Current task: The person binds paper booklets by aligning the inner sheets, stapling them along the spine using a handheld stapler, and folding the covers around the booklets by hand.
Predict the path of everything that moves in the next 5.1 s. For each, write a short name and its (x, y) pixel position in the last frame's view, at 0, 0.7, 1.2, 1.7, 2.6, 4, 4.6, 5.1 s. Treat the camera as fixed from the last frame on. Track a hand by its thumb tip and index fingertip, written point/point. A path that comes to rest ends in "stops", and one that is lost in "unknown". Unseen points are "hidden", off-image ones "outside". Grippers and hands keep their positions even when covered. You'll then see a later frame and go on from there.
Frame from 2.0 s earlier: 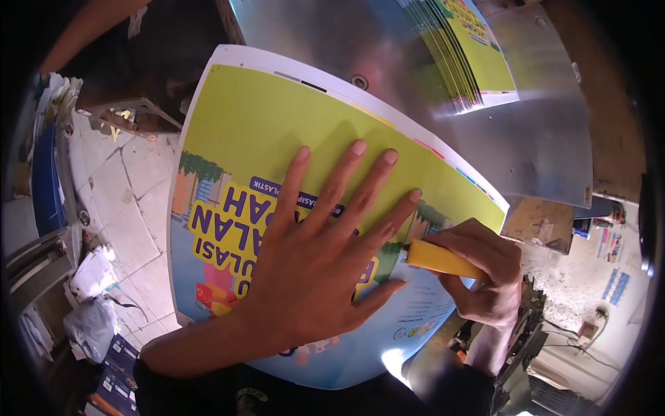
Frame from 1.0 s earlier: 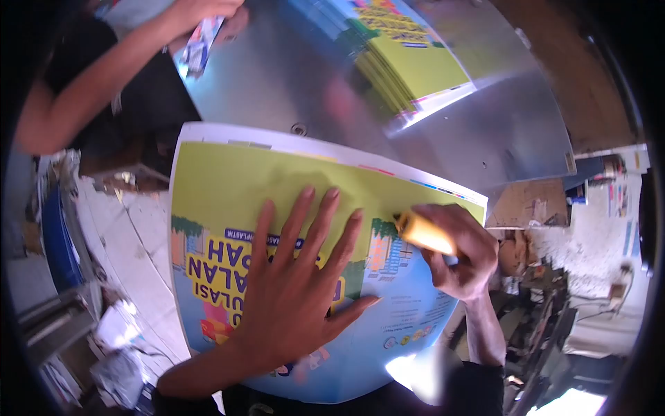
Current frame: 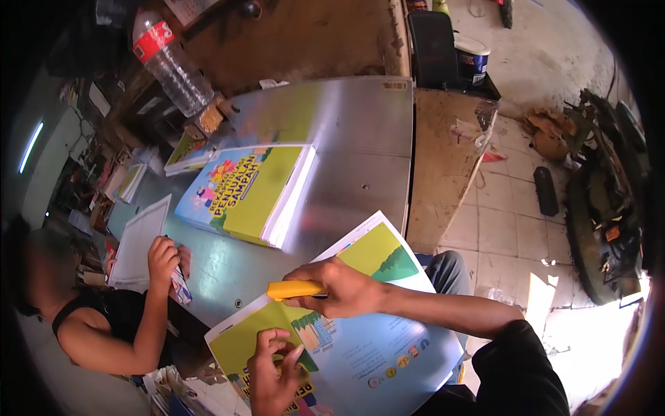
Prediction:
yellow stapler: (297, 289) (355, 178) (369, 187) stops
green and blue booklet with white margins: (322, 333) (327, 341) (316, 325) (309, 309) (300, 308) (274, 309) (270, 314) (89, 190)
left hand: (296, 350)/(279, 335) (238, 378)/(236, 365) (234, 367)/(225, 352) (233, 370)/(226, 359) (207, 360)/(197, 344) (201, 303)/(198, 271) (205, 373)/(203, 333) (122, 267)/(108, 248)
right hand: (298, 306)/(285, 289) (356, 190)/(350, 172) (413, 151)/(414, 125) (450, 85)/(461, 60) (390, 197)/(392, 183) (274, 266)/(277, 235) (292, 257)/(291, 230) (323, 220)/(306, 259)

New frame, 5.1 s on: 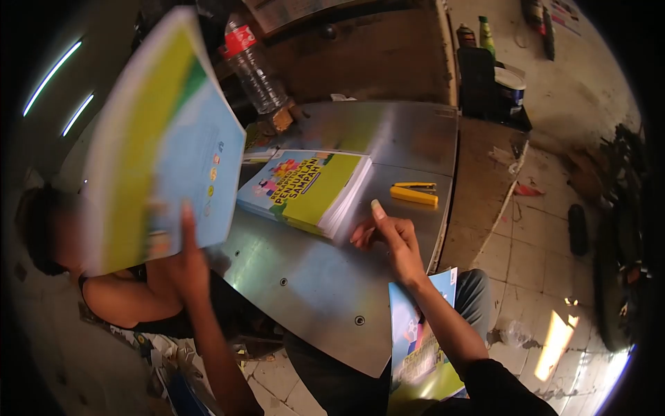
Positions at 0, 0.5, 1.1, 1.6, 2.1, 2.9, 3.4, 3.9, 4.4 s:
green and blue booklet with white margins: (171, 151) (315, 196) (315, 196) (315, 196) (315, 196) (315, 196) (311, 196) (312, 187) (312, 187)
green and blue booklet: (421, 348) (421, 348) (421, 348) (438, 336) (425, 312) (416, 312) (420, 317) (420, 313) (422, 311)
left hand: (196, 217)/(184, 199) (371, 260)/(355, 243) (418, 314)/(418, 288) (427, 314)/(420, 311) (413, 237)/(407, 240) (410, 240)/(409, 242) (405, 246)/(402, 238) (410, 241)/(408, 228) (412, 242)/(406, 243)
right hand: (379, 206)/(358, 240) (456, 222)/(451, 224) (441, 263)/(436, 269) (491, 233)/(487, 242) (473, 125)/(468, 91) (434, 179)/(432, 163) (318, 248)/(315, 204) (341, 207)/(350, 192) (475, 118)/(470, 82)

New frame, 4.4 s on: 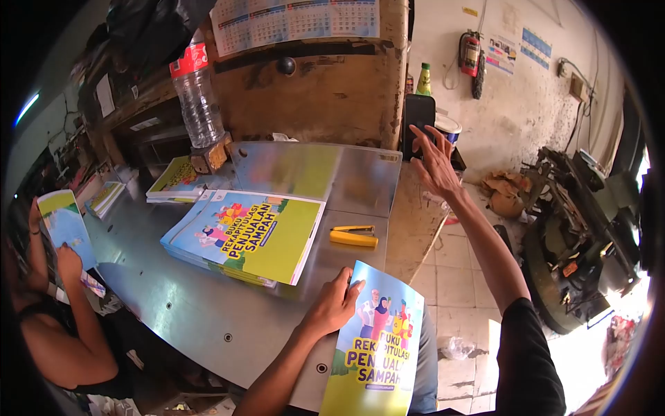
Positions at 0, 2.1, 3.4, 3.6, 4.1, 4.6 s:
green and blue booklet: (378, 346) (355, 346) (343, 347) stops
left hand: (361, 284)/(354, 285) (351, 275)/(342, 263) (343, 279)/(334, 252) (342, 281)/(333, 253) (348, 285)/(339, 255) (349, 286)/(342, 257)
right hand: (415, 162)/(415, 128) outside (207, 403)/(227, 393) (207, 405)/(230, 393) (214, 408)/(234, 392) (217, 411)/(239, 391)

